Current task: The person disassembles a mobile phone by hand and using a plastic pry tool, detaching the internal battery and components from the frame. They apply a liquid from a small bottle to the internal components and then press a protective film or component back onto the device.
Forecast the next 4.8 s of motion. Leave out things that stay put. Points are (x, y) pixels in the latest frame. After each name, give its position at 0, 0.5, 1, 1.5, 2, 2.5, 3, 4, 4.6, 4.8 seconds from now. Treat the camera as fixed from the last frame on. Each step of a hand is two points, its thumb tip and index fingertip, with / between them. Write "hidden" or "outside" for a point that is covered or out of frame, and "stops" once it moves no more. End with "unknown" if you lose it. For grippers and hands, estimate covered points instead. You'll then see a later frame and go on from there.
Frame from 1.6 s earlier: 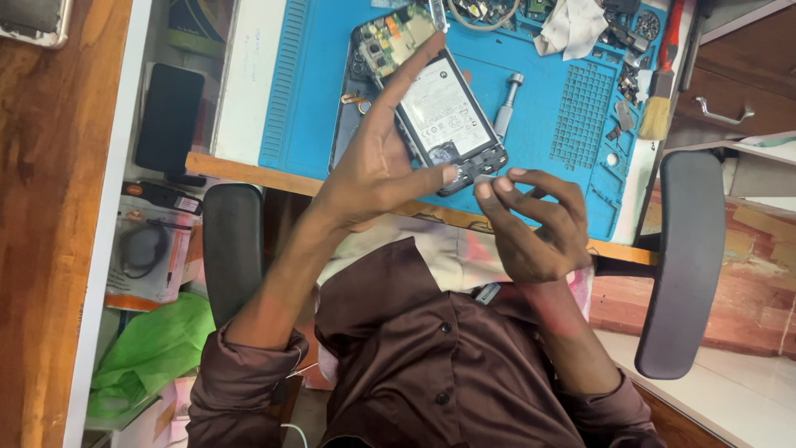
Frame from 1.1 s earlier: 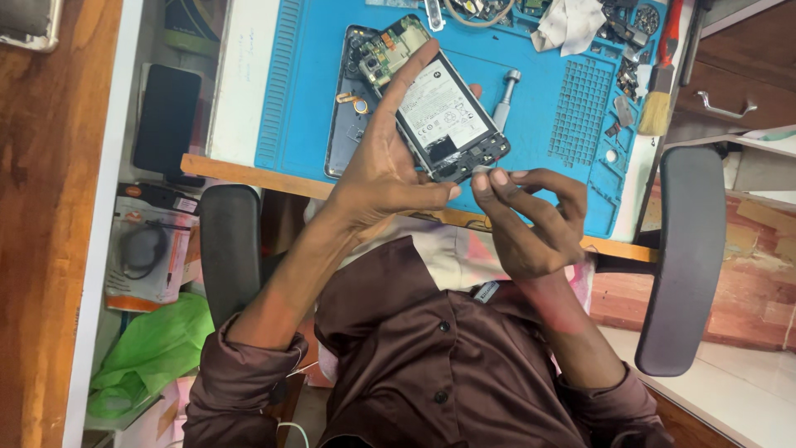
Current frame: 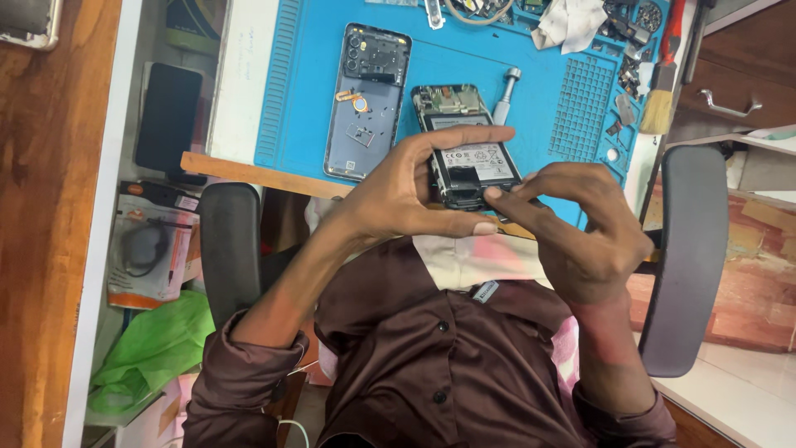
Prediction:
opened Motorola phone: (466, 144) (455, 144) (452, 144) (445, 150) stops
thin flat pry blade: (515, 189) (537, 174) (557, 160) (552, 169) stops
black plastic speaker module: (478, 199) (474, 194) (468, 199) (452, 219) (453, 224) (445, 221) (440, 223) hidden hidden hidden
left hand: (484, 236)/(512, 138) (487, 233)/(502, 157) (480, 230)/(490, 168) (469, 216)/(476, 187) (464, 215)/(468, 188) stops
right hand: (517, 207)/(499, 191) (506, 180)/(509, 144) (543, 160)/(543, 145) (473, 229)/(473, 213) (470, 236)/(465, 196) (460, 230)/(454, 209) (450, 246)/(451, 215) (448, 247)/(450, 191) (449, 244)/(453, 196) (460, 241)/(450, 193)

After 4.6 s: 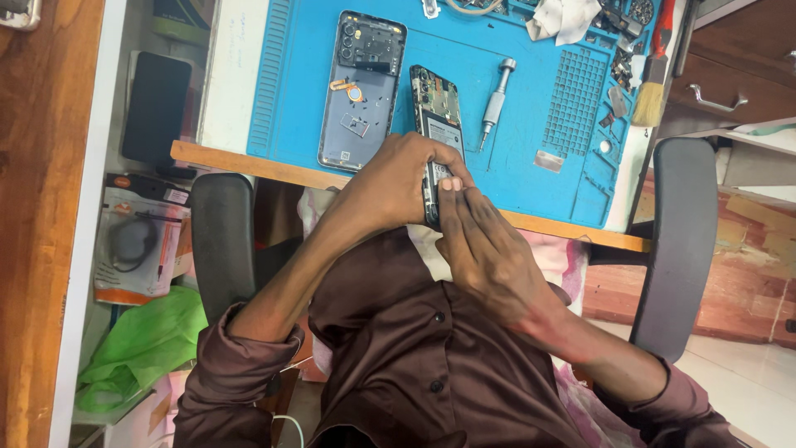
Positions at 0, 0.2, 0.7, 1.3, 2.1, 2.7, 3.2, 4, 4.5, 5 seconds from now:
opened Motorola phone: (439, 144) (441, 145) (439, 143) (437, 145) (443, 151) (470, 112) (475, 96) (475, 96) (463, 89) (479, 111)
black plastic speaker module: hidden hidden (440, 215) (439, 217) (464, 218) (449, 202) (470, 195) (475, 202) (469, 196) (466, 213)
left hand: (461, 201)/(466, 182) (459, 206)/(464, 182) (459, 206)/(463, 182) (459, 207)/(465, 188) (448, 280)/(461, 199) (466, 139)/(419, 52) (468, 188)/(416, 36) (463, 212)/(407, 44) (459, 208)/(401, 27) (483, 177)/(425, 52)
right hand: (446, 236)/(450, 188) (457, 233)/(447, 184) (455, 241)/(453, 190) (448, 231)/(456, 196) (464, 217)/(463, 176) (468, 212)/(469, 200) (522, 177)/(541, 168) (519, 207)/(536, 174) (534, 99)/(531, 101) (482, 155)/(489, 97)

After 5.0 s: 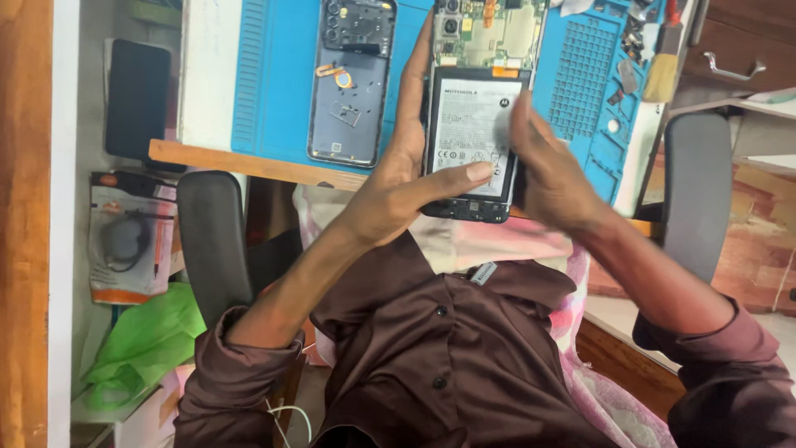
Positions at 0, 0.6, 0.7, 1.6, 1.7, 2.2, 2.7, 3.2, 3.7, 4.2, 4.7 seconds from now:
opened Motorola phone: (479, 97) (536, 81) (534, 81) (530, 86) (525, 88) (518, 91) (513, 92) (527, 86) (521, 92) (515, 95) (515, 96)
black plastic speaker module: (466, 209) (502, 189) (501, 187) (502, 187) (500, 187) (502, 189) (494, 185) (503, 188) (507, 195) stops
left hand: (484, 171)/(417, 33) (519, 220)/(513, 182) (514, 216)/(512, 182) (501, 209)/(514, 176) (502, 205)/(514, 175) (496, 204)/(499, 181) (496, 210)/(520, 192) (512, 207)/(515, 180) (481, 192)/(521, 162) (483, 197)/(523, 170) (479, 197)/(522, 170)
right hand: (484, 146)/(491, 80) (609, 72)/(499, 51) (612, 69)/(500, 54) (604, 72)/(482, 80) (606, 71)/(485, 79) (600, 74)/(468, 84) (597, 86)/(484, 95) (589, 87)/(499, 78) (577, 96)/(493, 83) (558, 96)/(498, 81) (553, 97)/(496, 83)

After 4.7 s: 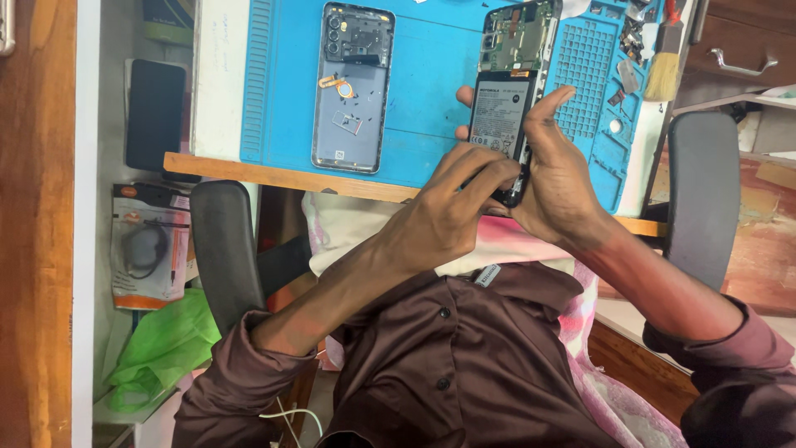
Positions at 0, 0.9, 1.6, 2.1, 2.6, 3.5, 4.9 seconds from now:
opened Motorola phone: (506, 98) (500, 100) (495, 101) (516, 86) (566, 72) (541, 83) (515, 99)
black plastic speaker module: (502, 197) (501, 197) (501, 200) (504, 185) (508, 167) (498, 179) (478, 184)
left hand: (474, 198)/(514, 170) (468, 205)/(509, 170) (474, 208)/(520, 184) (510, 195)/(524, 169) (504, 188)/(495, 137) (510, 207)/(508, 172) (478, 197)/(477, 107)
right hand: (542, 98)/(488, 86) (535, 97)/(480, 87) (528, 99)/(477, 89) (560, 88)/(502, 79) (629, 99)/(549, 50) (614, 80)/(509, 65) (498, 133)/(515, 71)

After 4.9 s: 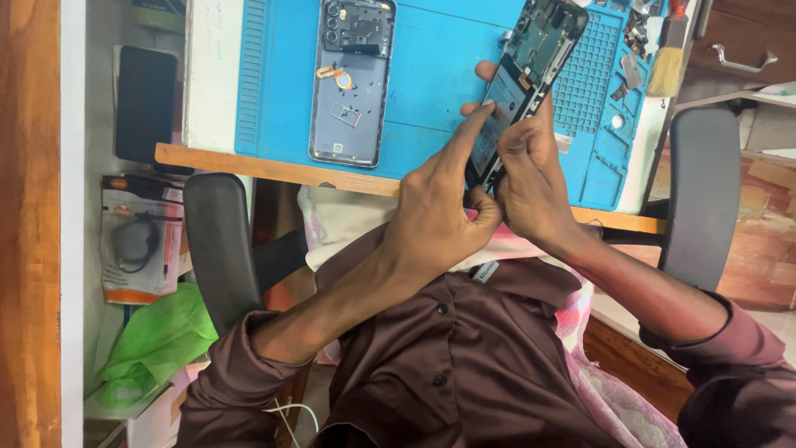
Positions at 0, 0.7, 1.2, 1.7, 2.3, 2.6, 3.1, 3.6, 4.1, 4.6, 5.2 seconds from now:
opened Motorola phone: (519, 92) (521, 90) (524, 82) (514, 88) (521, 80) (545, 57) (555, 56) (522, 82) (505, 100) (529, 93) (533, 100)
black plastic speaker module: (479, 179) (481, 176) (485, 174) (475, 171) (484, 166) (438, 139) (346, 55) (435, 101) (462, 128) (463, 111) (454, 120)
left hand: (479, 193)/(481, 100) (472, 187)/(484, 105) (489, 179)/(490, 97) (480, 180)/(478, 101) (460, 180)/(479, 105) (434, 147)/(457, 79) (313, 46)/(306, 4) (377, 87)/(369, 20) (417, 113)/(417, 45) (420, 114)/(433, 61) (420, 123)/(434, 106)
right hand: (501, 127)/(520, 63) (491, 124)/(511, 68) (532, 106)/(519, 59) (504, 115)/(517, 52) (554, 86)/(500, 57) (630, 33)/(522, 26) (650, 23)/(522, 21) (520, 91)/(484, 86) (482, 139)/(466, 112) (486, 128)/(474, 104) (503, 126)/(479, 102)

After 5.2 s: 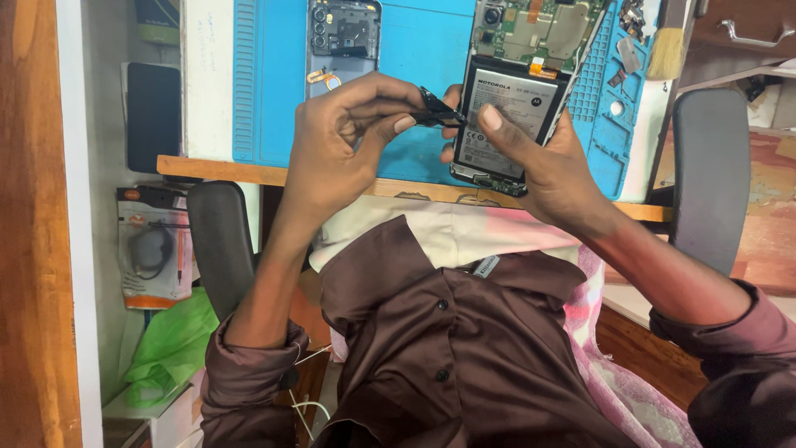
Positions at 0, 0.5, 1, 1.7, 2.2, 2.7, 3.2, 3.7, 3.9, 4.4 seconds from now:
opened Motorola phone: (519, 87) (511, 87) (523, 80) (517, 87) (487, 106) (466, 108) (456, 117) (454, 123) (452, 126) (446, 136)
black plastic speaker module: (433, 112) (420, 112) (331, 66) (346, 95) (328, 103) stops
left hand: (407, 118)/(419, 100) (400, 120)/(410, 98) (307, 82)/(310, 49) (329, 69)/(322, 67) (437, 105)/(437, 45) (460, 89)/(432, 11) (457, 94)/(450, 82) (450, 101)/(449, 88) (455, 106)/(457, 83) (439, 99)/(435, 100)
right hand: (488, 115)/(466, 94) (471, 139)/(456, 103) (617, 35)/(498, 62) (617, 38)/(479, 55) (583, 40)/(465, 81) (470, 133)/(457, 99) (452, 143)/(449, 117) (448, 146)/(454, 118) (447, 150)/(451, 117) (442, 160)/(450, 140)

